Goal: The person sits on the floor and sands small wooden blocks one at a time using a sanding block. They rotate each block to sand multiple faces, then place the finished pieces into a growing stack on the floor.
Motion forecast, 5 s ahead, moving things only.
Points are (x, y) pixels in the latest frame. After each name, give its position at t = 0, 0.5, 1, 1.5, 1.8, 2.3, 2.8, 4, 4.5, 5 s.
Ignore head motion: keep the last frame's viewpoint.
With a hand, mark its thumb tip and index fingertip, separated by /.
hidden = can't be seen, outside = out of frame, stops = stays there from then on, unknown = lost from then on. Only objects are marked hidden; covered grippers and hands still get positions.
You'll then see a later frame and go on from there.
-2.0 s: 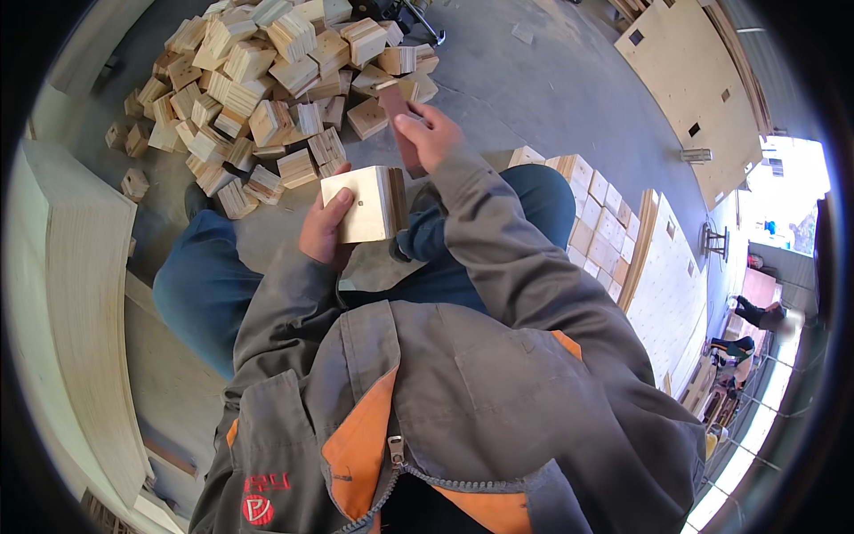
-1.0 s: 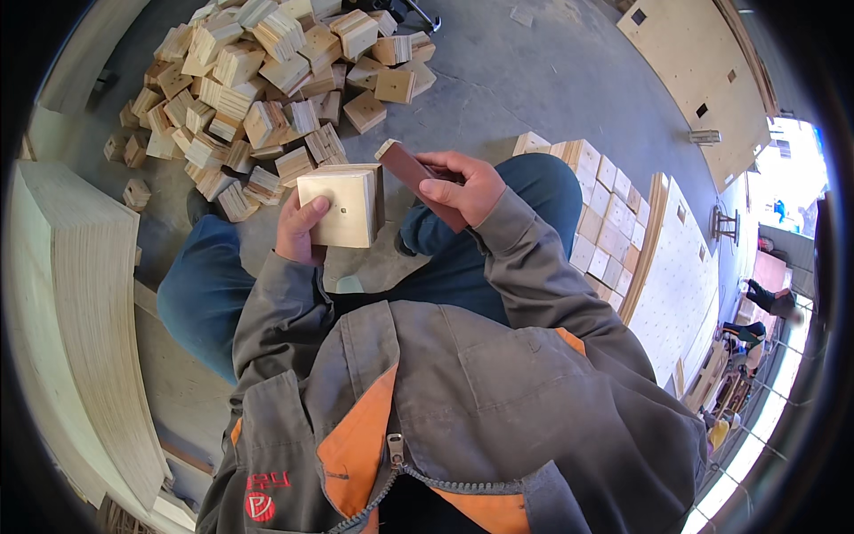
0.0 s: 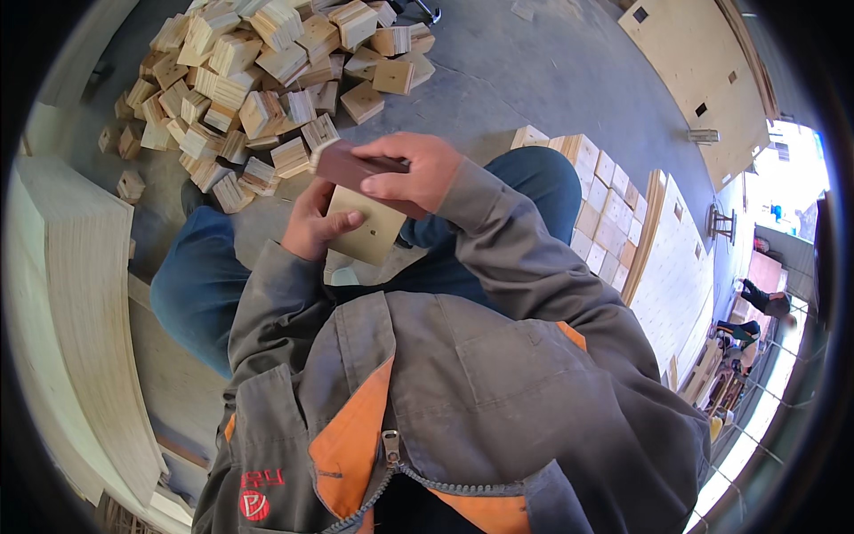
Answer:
reddish-brown sanding block: (363, 176) (395, 166) (350, 163) (380, 159) (352, 163) (329, 140) (336, 143) stops
pale plywood block with a hole: (364, 223) (340, 204) (350, 215) (281, 191) (275, 193) (280, 188) (307, 175) (516, 186) (492, 205) (494, 205)
left hand: (353, 215)/(350, 167) (327, 199)/(326, 159) (339, 206)/(337, 171) (261, 190)/(264, 185) (254, 193)/(258, 190) (262, 187)/(263, 182) (288, 176)/(291, 168) (262, 198)/(269, 203) (288, 217)/(284, 220) (304, 224)/(299, 226)
right hand: (373, 187)/(362, 153) (400, 173)/(391, 145) (360, 169)/(350, 135) (372, 158)/(396, 139) (346, 171)/(361, 146) (336, 149)/(354, 128) (323, 194)/(339, 145) (523, 192)/(514, 192) (496, 210)/(488, 210) (498, 208)/(482, 211)

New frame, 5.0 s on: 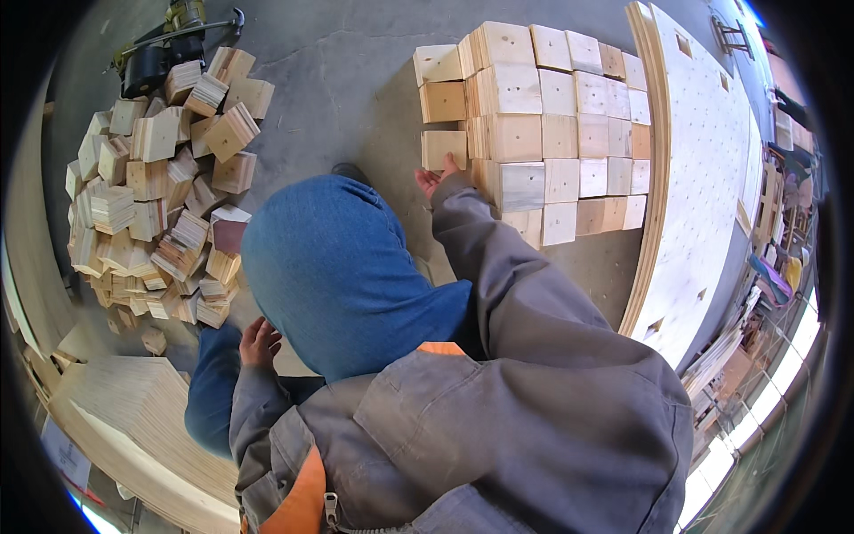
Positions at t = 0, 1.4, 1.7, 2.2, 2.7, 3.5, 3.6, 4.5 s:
pale plywood block with a hole: (444, 150) (446, 146) (453, 143) (437, 175) (429, 165) (447, 157) (448, 150) (435, 139)
left hand: (263, 322)/(264, 318) (281, 319)/(282, 315) (282, 318)/(283, 312) (285, 316)/(286, 310) (285, 316)/(286, 310) (285, 315)/(287, 306) (284, 315)/(286, 305) (286, 300)/(287, 297)
right hand: (449, 152)/(437, 162) (413, 187)/(425, 161) (420, 168)/(417, 142) (428, 200)/(449, 156) (421, 170)/(422, 146) (438, 165)/(433, 171) (443, 157)/(437, 162) (409, 195)/(409, 206)

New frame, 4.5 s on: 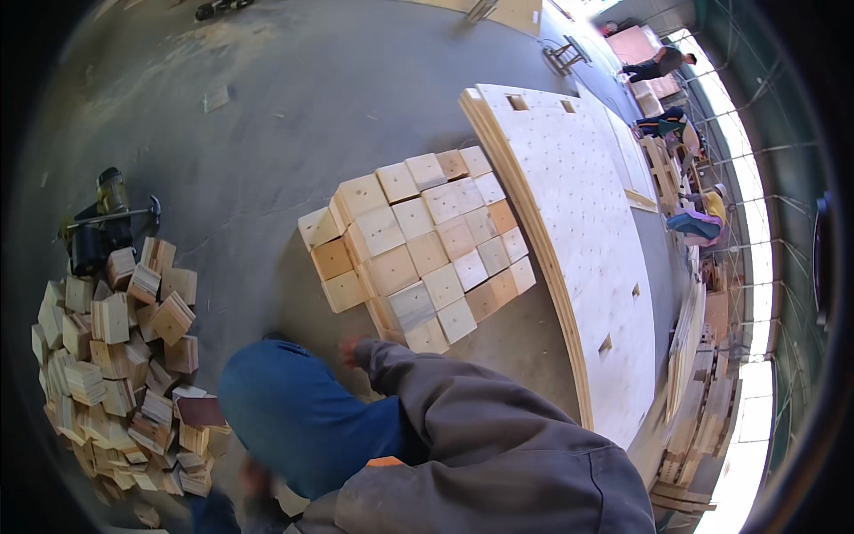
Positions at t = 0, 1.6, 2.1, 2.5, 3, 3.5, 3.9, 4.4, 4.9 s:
reddish-brown sanding block: (200, 411) (200, 411) (200, 411) (200, 411) (200, 406) (202, 403) (185, 391) (186, 478) (201, 500)
layered plywood block with dark edges: (149, 434) (149, 434) (149, 434) (149, 434) (149, 434) (147, 423) (174, 447) (213, 508) (214, 505)
left hand: (258, 458)/(259, 455) (229, 454)/(233, 446) (181, 501)/(184, 460) (196, 478)/(197, 470) (168, 456)/(176, 463) (156, 422)/(153, 424) (181, 457)/(172, 451) outside/(187, 497) (211, 531)/(201, 496)
right hand: (337, 345)/(340, 354) (197, 464)/(181, 444) (219, 424)/(212, 402) (222, 419)/(196, 383) (226, 414)/(197, 383) (225, 411)/(202, 378) (193, 410)/(188, 375) (204, 493)/(171, 447) (225, 511)/(184, 470)

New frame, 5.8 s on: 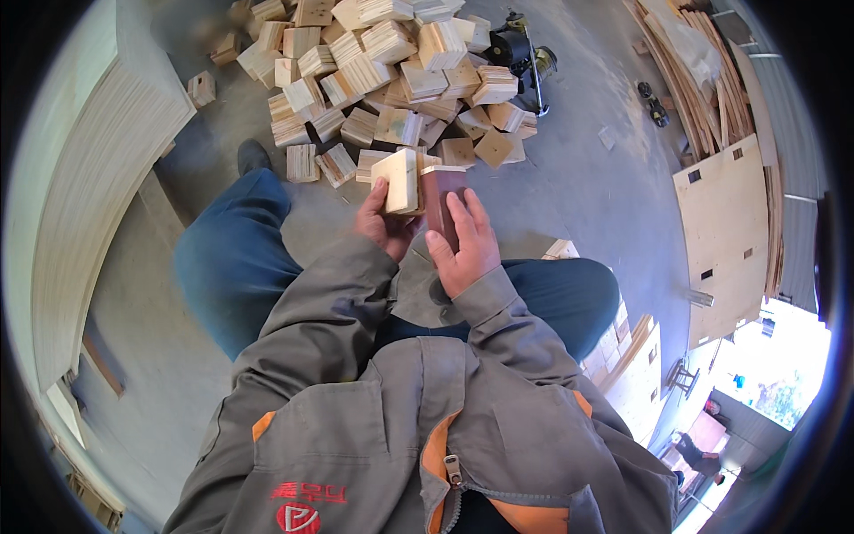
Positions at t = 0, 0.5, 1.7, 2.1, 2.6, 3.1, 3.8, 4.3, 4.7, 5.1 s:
reddish-brown sanding block: (446, 206) (439, 195) (428, 180) (436, 152) (434, 158) (442, 174) (439, 151) (439, 156) (439, 182) (442, 154)
layered plywood block with dark edges: (402, 183) (405, 179) (407, 174) (413, 176) stops
left hand: (381, 181)/(400, 176) (390, 178)/(406, 180) (394, 174)/(413, 175) (396, 177)/(415, 180) (398, 174)/(416, 173) (408, 175)/(422, 177) stops
right hand: (434, 239)/(455, 197) (427, 226)/(446, 190) (419, 202)/(434, 182) (427, 162)/(443, 150) (425, 170)/(440, 158) (431, 193)/(448, 179) (437, 159)/(442, 150) (438, 159)/(446, 151) (437, 194)/(448, 177) (435, 169)/(442, 156)

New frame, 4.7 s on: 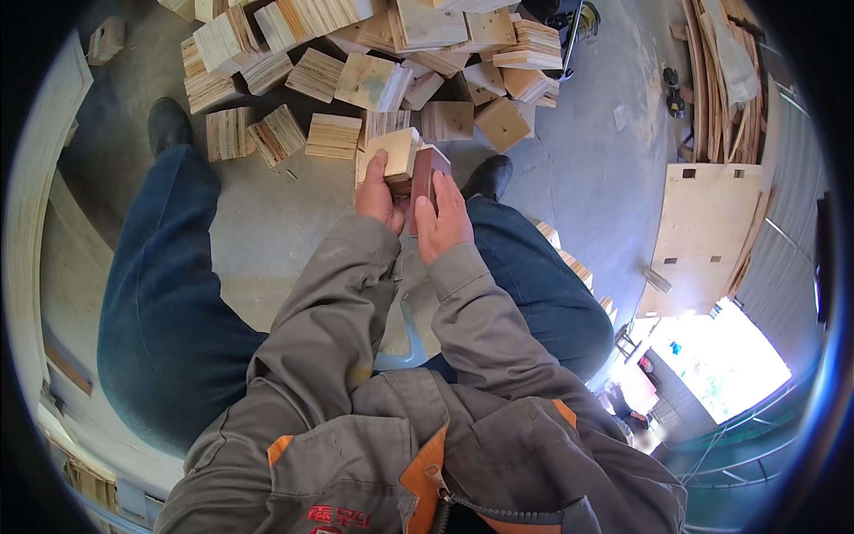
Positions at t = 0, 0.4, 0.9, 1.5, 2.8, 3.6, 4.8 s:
reddish-brown sanding block: (427, 183) (434, 129) (438, 134) (423, 156) (428, 162) (424, 172) (406, 165)
layered plywood block with dark edges: (394, 160) (390, 162) (391, 161) (384, 160) (384, 169) (382, 163) (372, 166)
left hand: (377, 152)/(394, 152) (380, 153)/(393, 153) (384, 151)/(394, 155) (370, 155)/(387, 151) (351, 162)/(367, 165) (355, 157)/(370, 156) (352, 164)/(372, 158)
right hand: (422, 199)/(439, 169) (421, 150)/(433, 128) (426, 149)/(440, 131) (413, 180)/(434, 151) (436, 163)/(439, 152) (424, 188)/(434, 163) (399, 192)/(417, 164)

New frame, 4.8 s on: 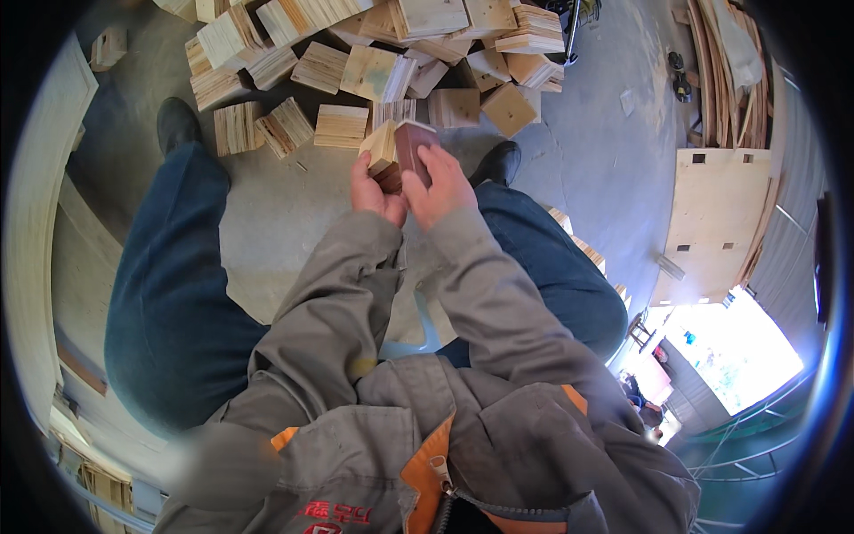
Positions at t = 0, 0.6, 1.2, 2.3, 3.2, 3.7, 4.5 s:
reddish-brown sanding block: (415, 152) (422, 125) (422, 120) (409, 184) (412, 155) (412, 179) (445, 172)
right hand: (408, 179)/(426, 151) (415, 142)/(429, 123) (420, 137)/(433, 120) (402, 218)/(416, 179) (406, 183)/(419, 150) (403, 212)/(418, 176) (451, 172)/(454, 162)

